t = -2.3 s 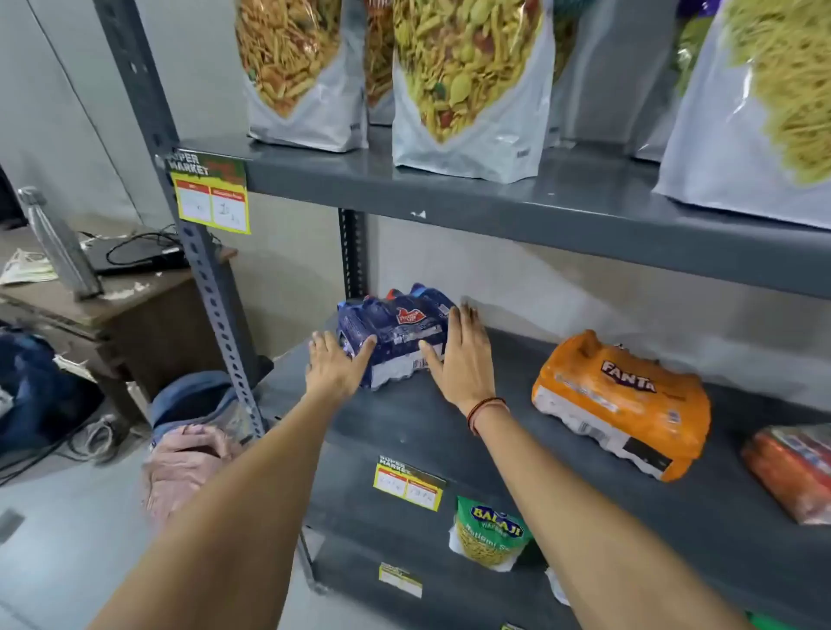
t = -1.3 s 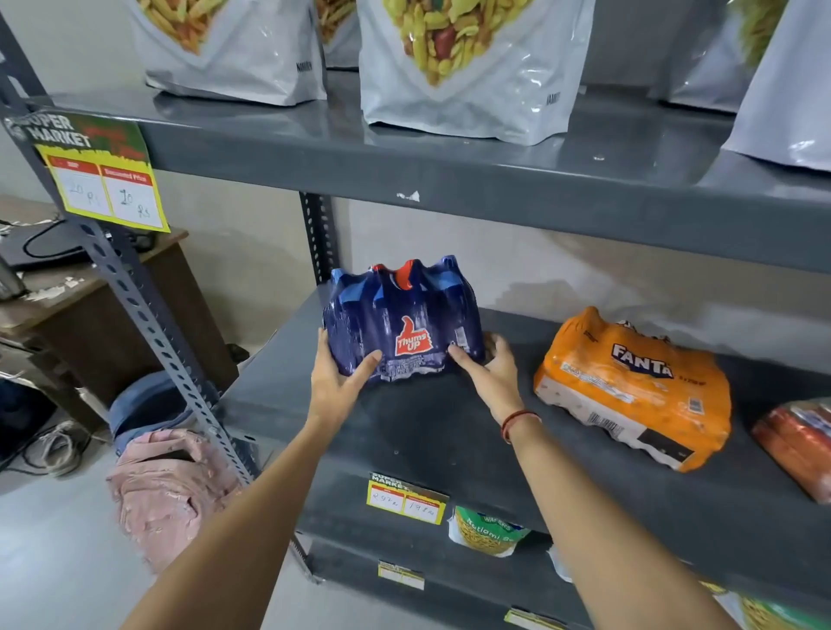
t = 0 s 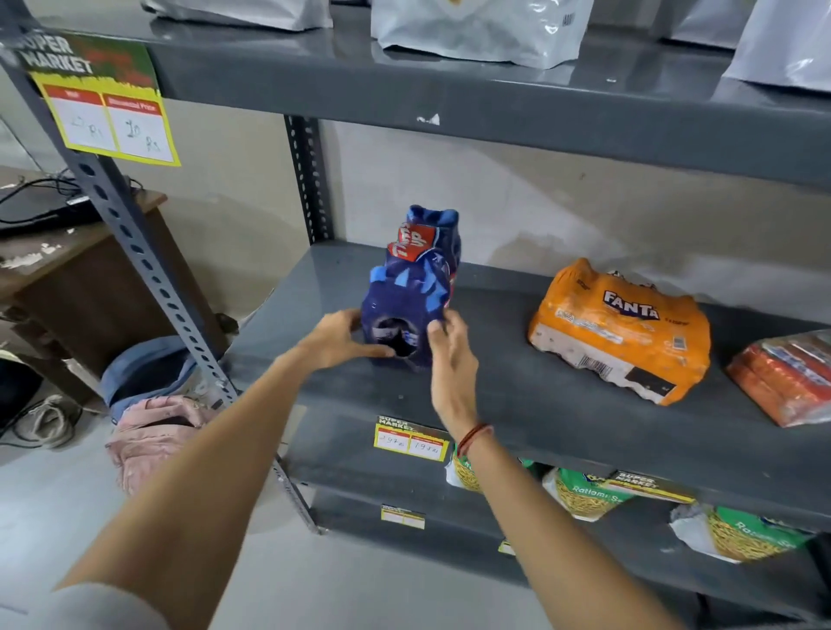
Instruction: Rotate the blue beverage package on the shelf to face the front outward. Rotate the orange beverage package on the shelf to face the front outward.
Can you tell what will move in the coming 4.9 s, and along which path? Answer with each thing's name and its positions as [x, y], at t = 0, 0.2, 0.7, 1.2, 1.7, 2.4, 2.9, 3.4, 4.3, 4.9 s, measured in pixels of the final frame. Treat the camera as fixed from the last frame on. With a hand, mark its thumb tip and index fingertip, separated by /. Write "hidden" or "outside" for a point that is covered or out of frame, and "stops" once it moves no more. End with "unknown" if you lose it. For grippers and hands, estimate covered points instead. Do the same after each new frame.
blue Thums Up bottle pack: [410, 286] [408, 287] [410, 285] [401, 295] [387, 327] [378, 327] [363, 326] stops
orange Fanta bottle pack: [619, 330] [619, 330] [619, 330] [619, 330] [619, 330] [619, 330] [617, 325] [597, 325] [604, 334] [602, 330]
left hand: [393, 352]/[384, 318] [315, 316]/[311, 308] [361, 302]/[342, 293] [356, 321]/[336, 300] [335, 359]/[321, 332] [328, 370]/[291, 351] [583, 353]/[574, 335] [585, 304]/[546, 300] [680, 429]/[621, 380] [754, 424]/[630, 364]
right hand: [430, 324]/[439, 308] [365, 350]/[380, 322] [446, 313]/[473, 292] [438, 336]/[468, 321] [427, 377]/[460, 358] [424, 381]/[454, 359] [686, 337]/[708, 329] [678, 334]/[669, 334] [746, 325]/[695, 317] [745, 297]/[691, 302]

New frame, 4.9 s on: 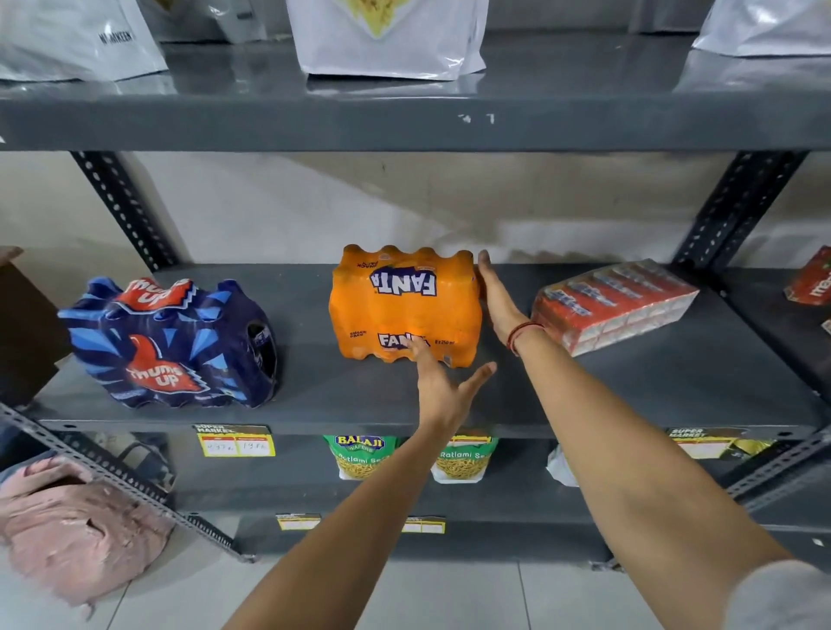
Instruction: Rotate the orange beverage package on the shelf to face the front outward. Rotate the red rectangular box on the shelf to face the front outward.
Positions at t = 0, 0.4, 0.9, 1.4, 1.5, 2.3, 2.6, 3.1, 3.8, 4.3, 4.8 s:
orange Fanta bottle pack: [406, 304] [431, 304] [433, 315] [434, 318] [433, 322] [413, 347] [412, 344] [403, 346] stops
red Maaza carton pack: [615, 305] [615, 305] [615, 305] [615, 305] [615, 305] [615, 305] [615, 305] [615, 305] [600, 302] [624, 313] [627, 334]
left hand: [499, 360]/[415, 329] [465, 379]/[408, 320] [352, 337]/[346, 326] [391, 351]/[367, 329] [388, 356]/[364, 333] [360, 387]/[340, 359] [364, 384]/[342, 357] [520, 403]/[526, 393] [606, 297]/[542, 276] [618, 326]/[561, 273] [590, 351]/[553, 308]
right hand: [483, 253]/[464, 265] [484, 315]/[486, 306] [437, 349]/[453, 336] [471, 346]/[504, 316] [472, 351]/[505, 321] [457, 384]/[494, 349] [459, 378]/[494, 344] [563, 356]/[565, 332] [659, 289]/[673, 297] [690, 333]/[718, 331] [711, 362]/[736, 358]

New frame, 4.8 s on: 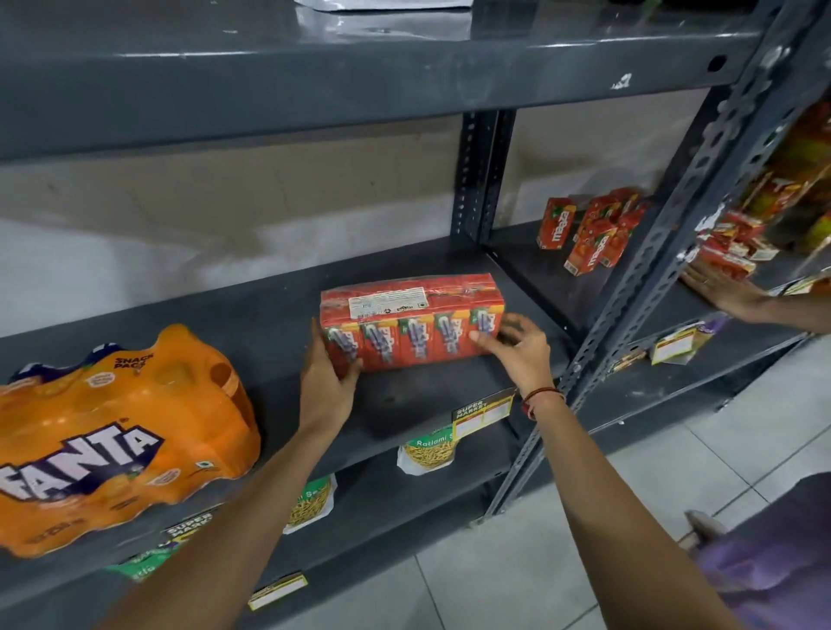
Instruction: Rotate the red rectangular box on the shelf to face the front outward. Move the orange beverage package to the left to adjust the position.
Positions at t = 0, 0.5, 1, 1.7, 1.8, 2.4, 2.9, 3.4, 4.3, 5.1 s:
red Maaza carton pack: [412, 321] [414, 317] [423, 328] [401, 315] [398, 314] [409, 323] [413, 344] [444, 339] [468, 327] [505, 311]
left hand: [365, 358]/[318, 321] [446, 379]/[370, 322] [422, 419]/[406, 344] [396, 387]/[341, 359] [381, 383]/[335, 355] [356, 388]/[337, 369] [358, 419]/[343, 408] [383, 406]/[380, 398] [378, 425]/[360, 395] [63, 556]/outside
right hand: [471, 336]/[494, 323] [498, 289]/[476, 312] [468, 381]/[444, 404] [448, 251]/[457, 264] [449, 257]/[445, 274] [474, 328]/[491, 313] [471, 356]/[499, 332] [515, 330]/[516, 334] [529, 340]/[544, 334] [195, 463]/[234, 410]

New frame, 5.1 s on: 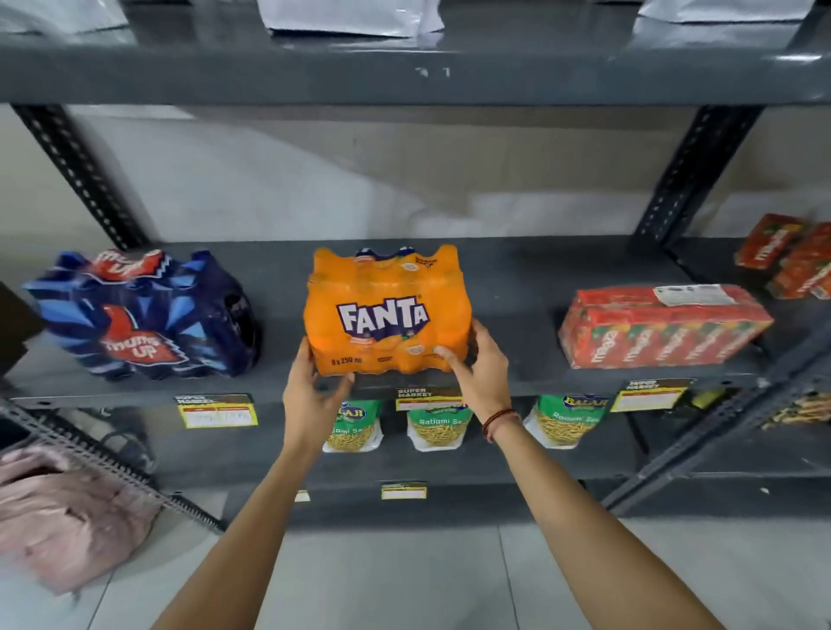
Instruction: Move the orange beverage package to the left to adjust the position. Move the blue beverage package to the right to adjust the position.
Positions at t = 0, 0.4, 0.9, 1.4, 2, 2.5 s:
blue Thums Up bottle pack: [143, 314] [143, 314] [143, 314] [143, 314] [144, 315] [177, 314]
orange Fanta bottle pack: [387, 309] [421, 310] [433, 312] [441, 311] stops
left hand: [353, 376]/[326, 333] [378, 368]/[351, 332] [378, 360]/[363, 340] [233, 380]/[225, 369] [60, 338]/[63, 335] [116, 349]/[108, 340]
right hand: [437, 346]/[461, 320] [470, 348]/[492, 323] [479, 352]/[506, 325] [331, 330]/[350, 312] [200, 357]/[235, 330] [236, 357]/[266, 331]

